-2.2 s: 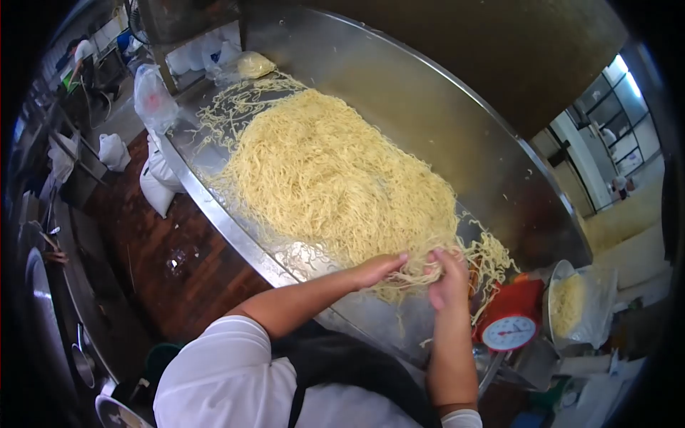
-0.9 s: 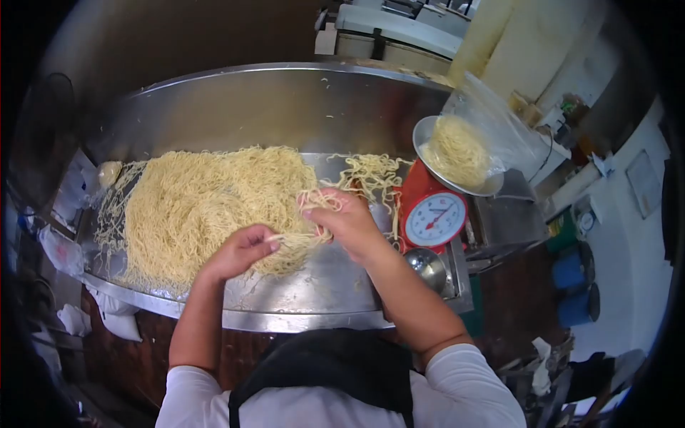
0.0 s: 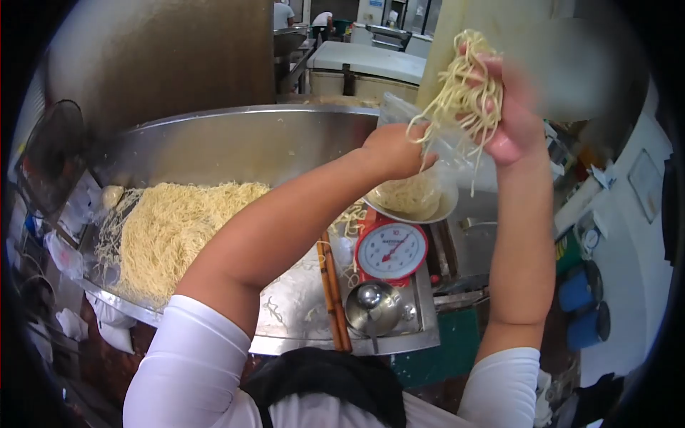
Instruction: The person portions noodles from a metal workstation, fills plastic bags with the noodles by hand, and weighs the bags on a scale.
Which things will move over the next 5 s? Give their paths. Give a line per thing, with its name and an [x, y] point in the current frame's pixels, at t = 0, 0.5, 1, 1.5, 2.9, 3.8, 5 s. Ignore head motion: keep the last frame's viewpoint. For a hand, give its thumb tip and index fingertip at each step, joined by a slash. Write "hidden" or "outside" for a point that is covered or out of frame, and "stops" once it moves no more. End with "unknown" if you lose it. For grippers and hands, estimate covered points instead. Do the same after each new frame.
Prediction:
clear plastic bag of noodles: [415, 180] [415, 177] [406, 170] [409, 173] [329, 183] [244, 305] [252, 314]
small handful of yellow noodles: [468, 91] [457, 65] hidden hidden hidden hidden hidden
left hand: [433, 156]/[423, 133] [410, 151]/[403, 142] [394, 142]/[385, 124] [406, 143]/[399, 133] [222, 84]/[230, 89] [213, 326]/[183, 287] [230, 300]/[224, 284]
right hand: [481, 57]/[454, 49] [470, 34]/[454, 35] [415, 134]/[413, 131] [423, 119]/[414, 119] [402, 64]/[393, 58] [239, 306]/[244, 280] [218, 264]/[215, 275]

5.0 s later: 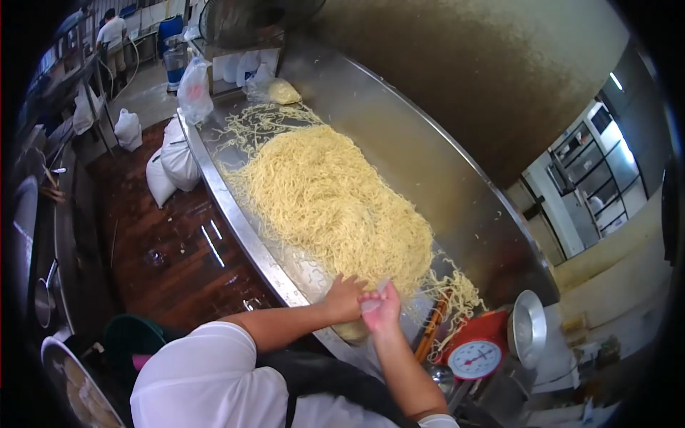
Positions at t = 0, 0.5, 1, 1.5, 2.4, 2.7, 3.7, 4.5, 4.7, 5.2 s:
clear plastic bag of noodles: [355, 324] [352, 329] [352, 324] [348, 324] [342, 309] [352, 328] hidden [62, 361] hidden hidden
left hand: [366, 310]/[368, 291] [367, 311]/[372, 296] [354, 320]/[348, 317] [358, 309]/[371, 296] [357, 312]/[346, 318] [359, 317]/[362, 305] unknown
right hand: [390, 280]/[381, 286] [357, 330]/[366, 323] [350, 335]/[347, 342] [374, 305]/[372, 302] [355, 316]/[357, 307] [364, 317]/[365, 313] [174, 357]/[175, 351] [183, 297]/[188, 293] [202, 262]/[205, 258] [212, 146]/[216, 141]

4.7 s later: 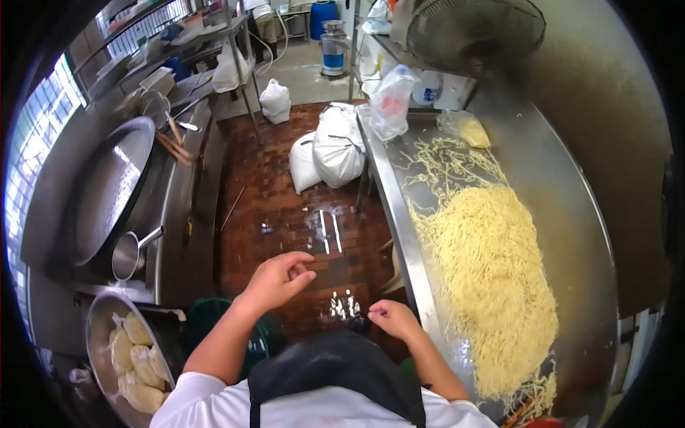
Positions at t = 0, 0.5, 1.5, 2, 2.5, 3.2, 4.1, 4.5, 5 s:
clear plastic bag: [391, 104] [391, 104] [390, 97] [453, 127] [451, 197] [421, 195] [402, 169] [445, 154] [532, 160]
large bunch of yellow noodles: hidden hidden hidden hidden hidden [501, 212] [500, 206] [456, 214] [492, 156]
left hand: [310, 278]/[307, 263] [354, 180]/[350, 177] [372, 123]/[368, 119] [361, 100]/[355, 90] [422, 172]/[445, 154] [406, 162]/[410, 161] [402, 137]/[407, 133] [443, 104]/[445, 114] [519, 133]/[523, 133]
right hand: [371, 316]/[374, 311] [427, 199]/[432, 193] [395, 61]/[395, 65] [500, 97]/[493, 102] [515, 204]/[501, 199] [493, 208]/[506, 205] [506, 193]/[512, 188] [444, 221]/[455, 213] [506, 152]/[508, 147]

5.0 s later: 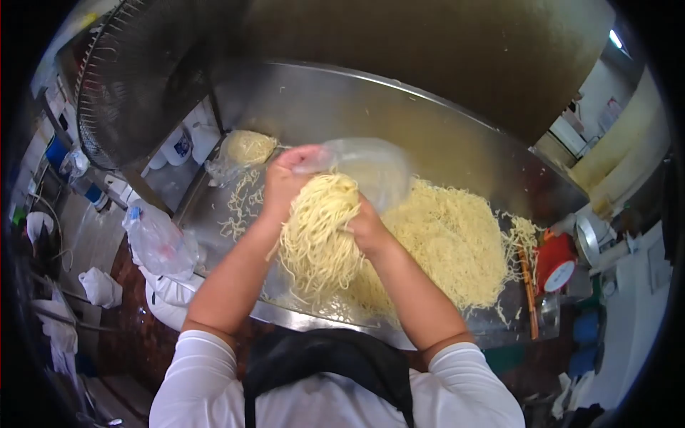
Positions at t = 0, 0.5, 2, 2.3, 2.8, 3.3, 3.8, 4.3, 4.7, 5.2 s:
clear plastic bag: [364, 171] [309, 220] [277, 286] [275, 288] [280, 286] [287, 284] [272, 275] [291, 291] [279, 287] [270, 278]
large bunch of yellow noodles: [321, 230] [307, 241] [255, 219] [263, 203] [280, 180] [290, 260] [279, 277] [303, 279] [282, 283] [272, 275]
left hand: [322, 160]/[323, 150] [304, 218]/[308, 209] [224, 212]/[234, 191] [240, 198]/[252, 170] [258, 180]/[270, 148] [268, 234]/[271, 218] [227, 229]/[233, 220] [289, 278]/[284, 274] [249, 278]/[248, 278] [243, 264]/[245, 249]
right hand: [332, 209]/[324, 191] [283, 209]/[278, 209] [375, 269]/[375, 258] [418, 259]/[416, 237] [338, 242]/[344, 193] [283, 260]/[275, 242] [306, 286]/[306, 265] [321, 265]/[336, 271] [346, 225]/[359, 233] [284, 252]/[285, 250]

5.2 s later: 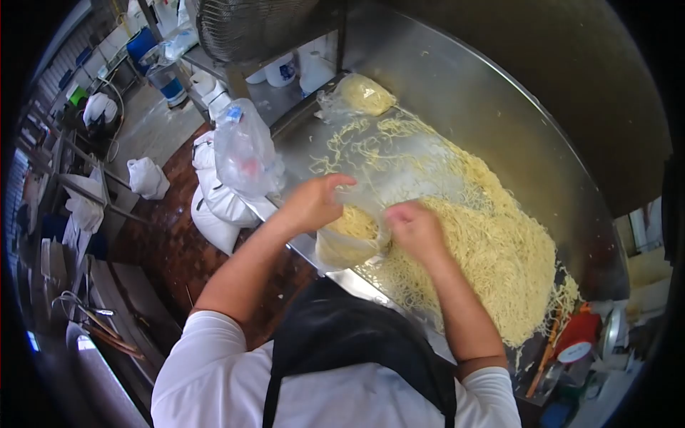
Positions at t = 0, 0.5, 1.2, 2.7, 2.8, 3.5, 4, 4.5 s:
clear plastic bag: [349, 232] [353, 232] [421, 284] [337, 173] stops
clear plastic bag with blue print: [246, 150] [246, 150] [246, 150] [214, 85] [204, 102] [450, 203] [321, 247] [343, 270]
large bunch of yellow noodles: [349, 230] [352, 235] [421, 278] [333, 169] stops
bunch of yellow noodles: hidden hidden hidden hidden hidden hidden [450, 234] [461, 224]
left hand: [341, 211]/[347, 195] [344, 192]/[353, 191] [392, 280]/[394, 251] [176, 106]/[182, 101] [162, 101]/[172, 97] [418, 238]/[415, 202] [276, 224]/[274, 222] [317, 245]/[316, 240]
right hand: [392, 216]/[391, 213] [382, 234]/[391, 224] [480, 326]/[480, 321] [386, 192]/[401, 167] [364, 202]/[387, 159] [448, 250]/[450, 238] [434, 261]/[448, 217] [463, 217]/[471, 204]

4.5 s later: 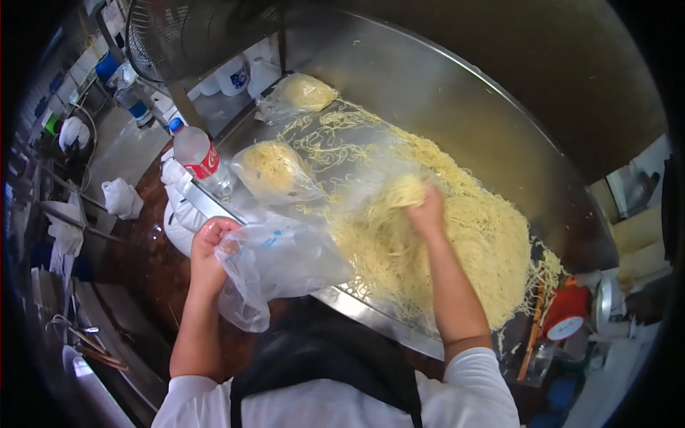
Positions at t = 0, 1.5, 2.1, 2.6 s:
clear plastic bag with blue print: [276, 262] [393, 156] [513, 138] [392, 215]
bunch of yellow noodles: [398, 205] [455, 256] [453, 237] [384, 237]
left hand: [237, 237]/[237, 232] [354, 115]/[361, 122] [501, 184]/[497, 153] [384, 162]/[394, 164]
right hand: [400, 198]/[408, 184] [461, 246]/[460, 234] [497, 185]/[488, 166] [396, 222]/[392, 201]

